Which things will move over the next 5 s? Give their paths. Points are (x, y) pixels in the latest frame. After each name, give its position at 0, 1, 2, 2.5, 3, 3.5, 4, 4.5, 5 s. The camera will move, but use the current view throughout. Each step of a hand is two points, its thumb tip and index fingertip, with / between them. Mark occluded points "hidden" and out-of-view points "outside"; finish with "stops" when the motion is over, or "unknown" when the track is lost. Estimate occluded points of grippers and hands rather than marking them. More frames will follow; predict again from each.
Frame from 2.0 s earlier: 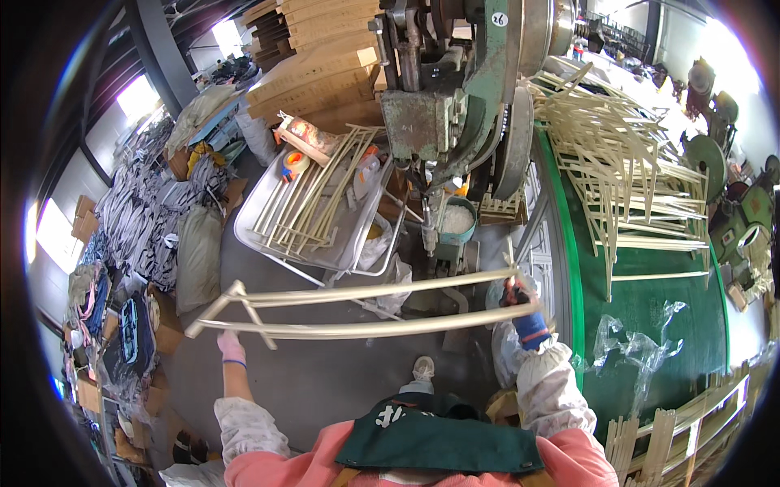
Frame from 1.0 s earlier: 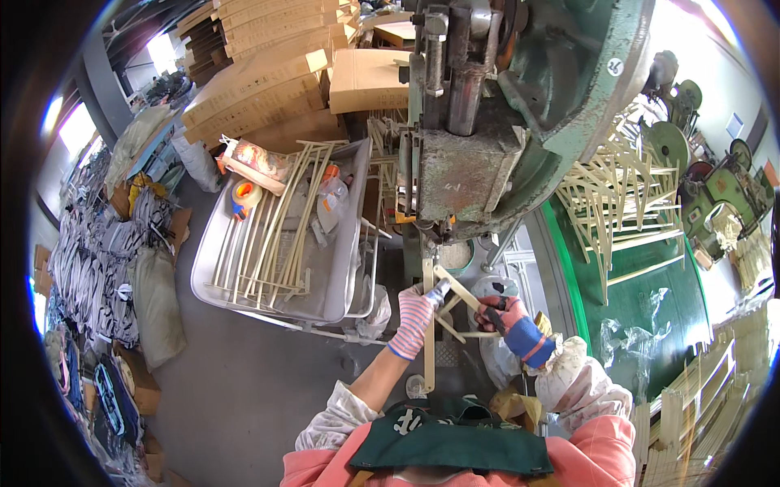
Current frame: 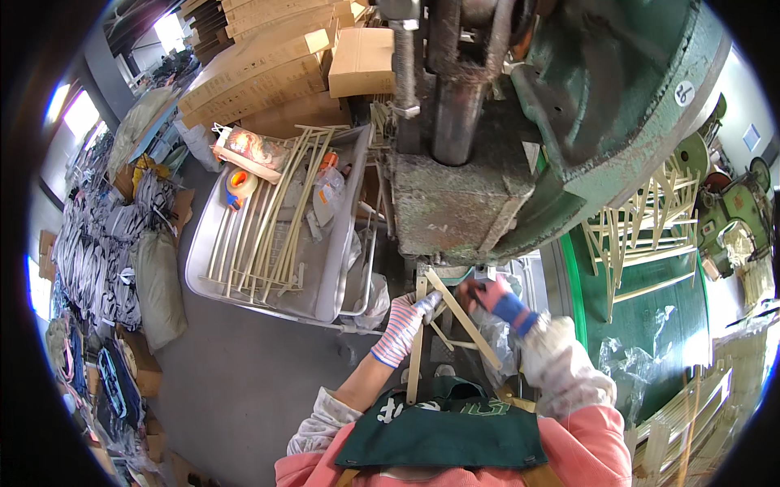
cream folding metal rack frame: (441, 319) (442, 324) (437, 319) (430, 319) (426, 320) (420, 313) (435, 322) (432, 321) (439, 321)
left hand: (438, 294)/(435, 305) (428, 302)/(429, 292) (424, 282)/(427, 270) (428, 282)/(429, 279) (428, 275)/(429, 279) (425, 274)/(423, 277) (432, 287)/(430, 279) (432, 293)/(435, 285) (436, 317)/(428, 301)
right hand: (468, 295)/(463, 292) (441, 269)/(436, 264) (442, 279)/(444, 271) (443, 278)/(441, 272) (437, 285)/(439, 277) (441, 277)/(441, 282) (440, 270)/(443, 266) (441, 270)/(434, 264) (462, 265)/(460, 260)

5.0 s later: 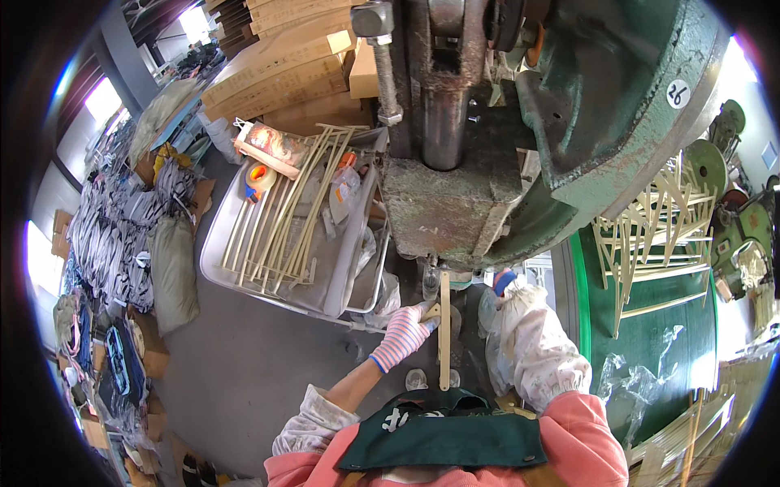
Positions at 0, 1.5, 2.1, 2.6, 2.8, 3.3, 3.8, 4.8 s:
cream folding metal rack frame: (441, 324) (263, 435) (250, 398) (351, 424) (392, 413) (435, 428) (426, 435) (429, 425)
left hand: (438, 319)/(433, 303) (236, 407)/(230, 395) (120, 372)/(118, 360) (309, 427)/(309, 408) (360, 411)/(360, 406) (394, 441)/(391, 440) (387, 453)/(379, 452) (406, 450)/(390, 452)
right hand: (470, 270)/(468, 265) (358, 485)/(338, 480) (451, 415)/(445, 417) (403, 426)/(413, 427) (427, 417)/(436, 412) (489, 440)/(495, 432) (499, 440)/(497, 440) (492, 445)/(493, 444)

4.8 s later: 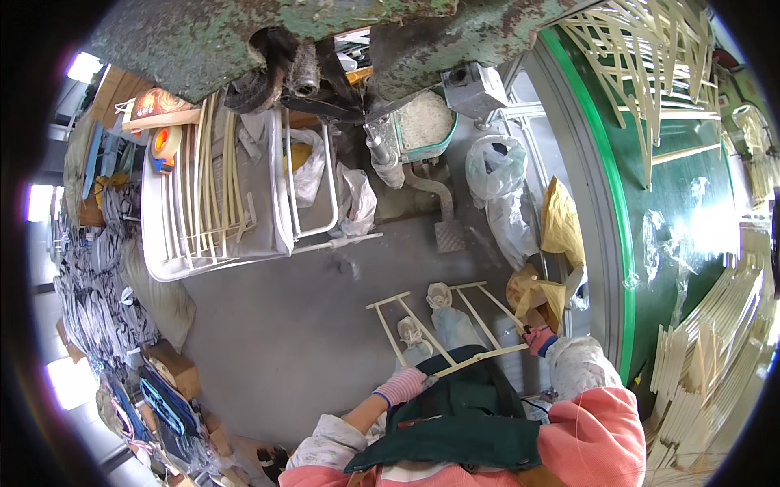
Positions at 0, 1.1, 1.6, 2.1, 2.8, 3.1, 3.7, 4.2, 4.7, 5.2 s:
cream folding metal rack frame: (453, 335) (407, 314) (463, 367) (347, 454) (419, 316) (409, 244) (408, 215) (409, 219) stops
left hand: (437, 379)/(421, 385) (362, 349)/(344, 340) (295, 322)/(305, 322) (326, 421)/(311, 416) (393, 383)/(394, 361) (387, 191)/(392, 197) (383, 145)/(386, 163) (391, 159)/(391, 175) (403, 193)/(404, 197) (380, 188)/(386, 172)
right hand: (528, 335)/(528, 334) (551, 387)/(547, 363) (634, 431)/(635, 426) outside (482, 283)/(471, 281) (425, 178)/(415, 178) (466, 145)/(461, 136) (414, 135)/(410, 137) (410, 132)/(409, 136) (407, 125)/(405, 134)

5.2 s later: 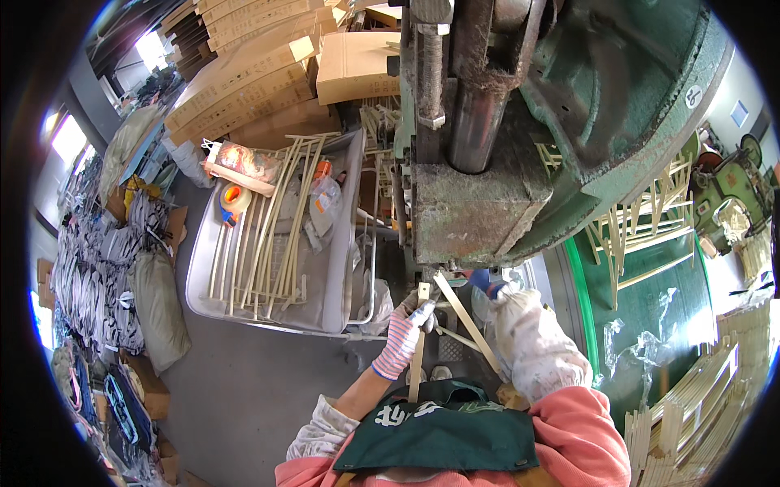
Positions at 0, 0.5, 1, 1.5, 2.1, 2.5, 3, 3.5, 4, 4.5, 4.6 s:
cream folding metal rack frame: (444, 326) (448, 321) (439, 320) (437, 315) (434, 317) (435, 312) (436, 307) (436, 305) (435, 320) (523, 380) (566, 413)
left hand: (431, 302)/(435, 293) (431, 295)/(433, 278) (432, 290)/(434, 275) (432, 286)/(437, 279) (439, 283)/(442, 287) (433, 297)/(421, 275) (393, 318)/(390, 334) (391, 317)/(390, 333) (377, 334)/(366, 332) (515, 435)/(515, 410) (537, 442)/(541, 404)
right hand: (447, 262)/(443, 267) (448, 265)/(446, 263) (441, 279)/(442, 275) (439, 273)/(439, 277) (445, 276)/(445, 283) (454, 295)/(454, 281) (480, 302)/(482, 312) (482, 302)/(484, 314) (495, 339)/(502, 330) (557, 376)/(554, 378) (598, 409)/(588, 417)

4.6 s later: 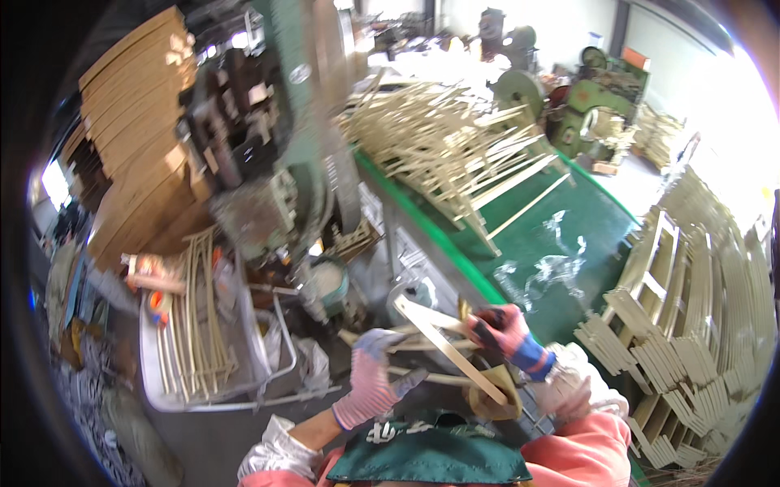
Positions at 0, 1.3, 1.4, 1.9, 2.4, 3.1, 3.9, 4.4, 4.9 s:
cream folding metal rack frame: (439, 341) (477, 103) (467, 107) (482, 113) (458, 96) (461, 107) hidden hidden hidden
clear plastic wrap scraps: (548, 268) (548, 268) (548, 268) (548, 268) (548, 268) (548, 268) (565, 264) (553, 265) (567, 282)
left hand: (427, 378)/(405, 341) (486, 191)/(488, 181) (452, 139)/(450, 130) (413, 104)/(411, 111) (424, 92)/(423, 87) (418, 98)/(414, 95) (525, 259)/(533, 243) (517, 266)/(528, 245) (557, 283)/(577, 255)
right hand: (468, 322)/(469, 337) (483, 122)/(487, 122) (481, 124)/(484, 123) (499, 133)/(501, 132) (455, 110)/(456, 109) (460, 135)/(469, 117) (512, 313)/(541, 290) (539, 275)/(548, 267) (537, 316)/(545, 306)

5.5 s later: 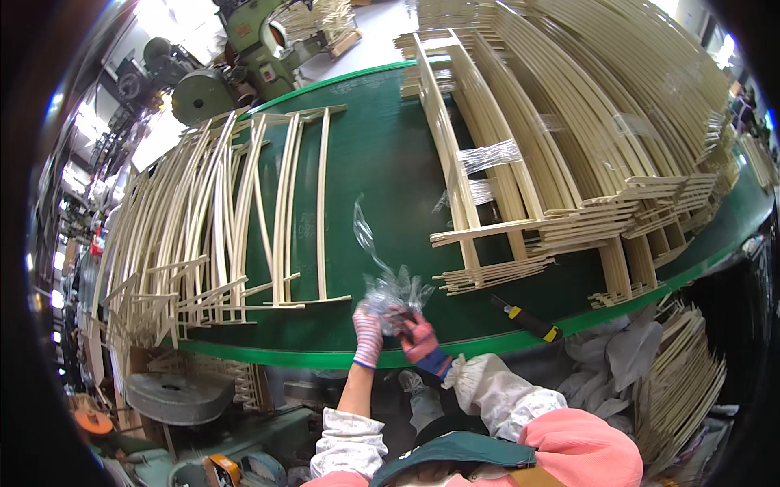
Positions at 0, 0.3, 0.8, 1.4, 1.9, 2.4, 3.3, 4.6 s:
clear plastic wrap scraps: (392, 296) (390, 329) (512, 386) hidden hidden hidden hidden hidden
black and yellow utility knife: (531, 323) (531, 323) (531, 323) (531, 323) hidden hidden (508, 316) (563, 232)
left hand: (381, 310)/(381, 304) (392, 335)/(382, 321) (459, 369)/(473, 360) (617, 373)/(614, 361) (592, 325)/(591, 322) (613, 330)/(607, 326) (468, 289)/(475, 277) (468, 285)/(467, 279)
right hand: (397, 328)/(389, 306) (393, 321)/(384, 304) (479, 416)/(470, 401) (619, 361)/(620, 358) (598, 314)/(597, 304) (608, 328)/(606, 317) (509, 326)/(506, 313) (509, 239)/(509, 235)

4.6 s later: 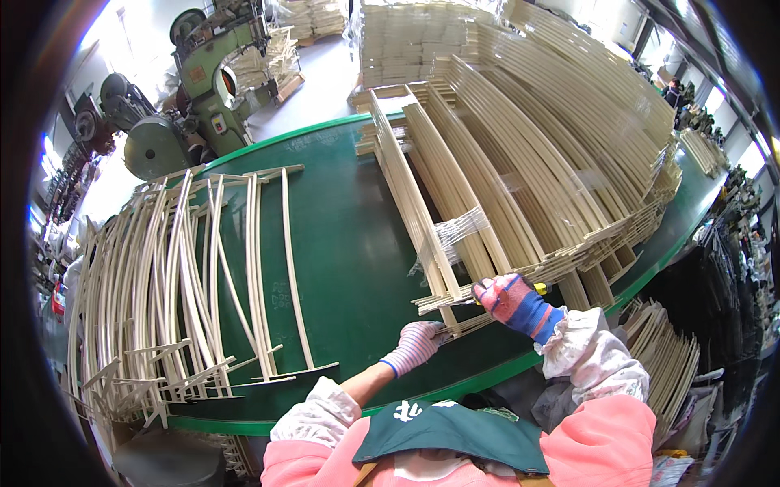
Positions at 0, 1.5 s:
black and yellow utility knife: (534, 289) (371, 131)
wrapped bundle of cream metal frames: (441, 225) (394, 232)
left hand: (447, 336)/(444, 330) (378, 239)/(352, 211)
right hand: (484, 296)/(483, 291) (369, 141)/(370, 140)

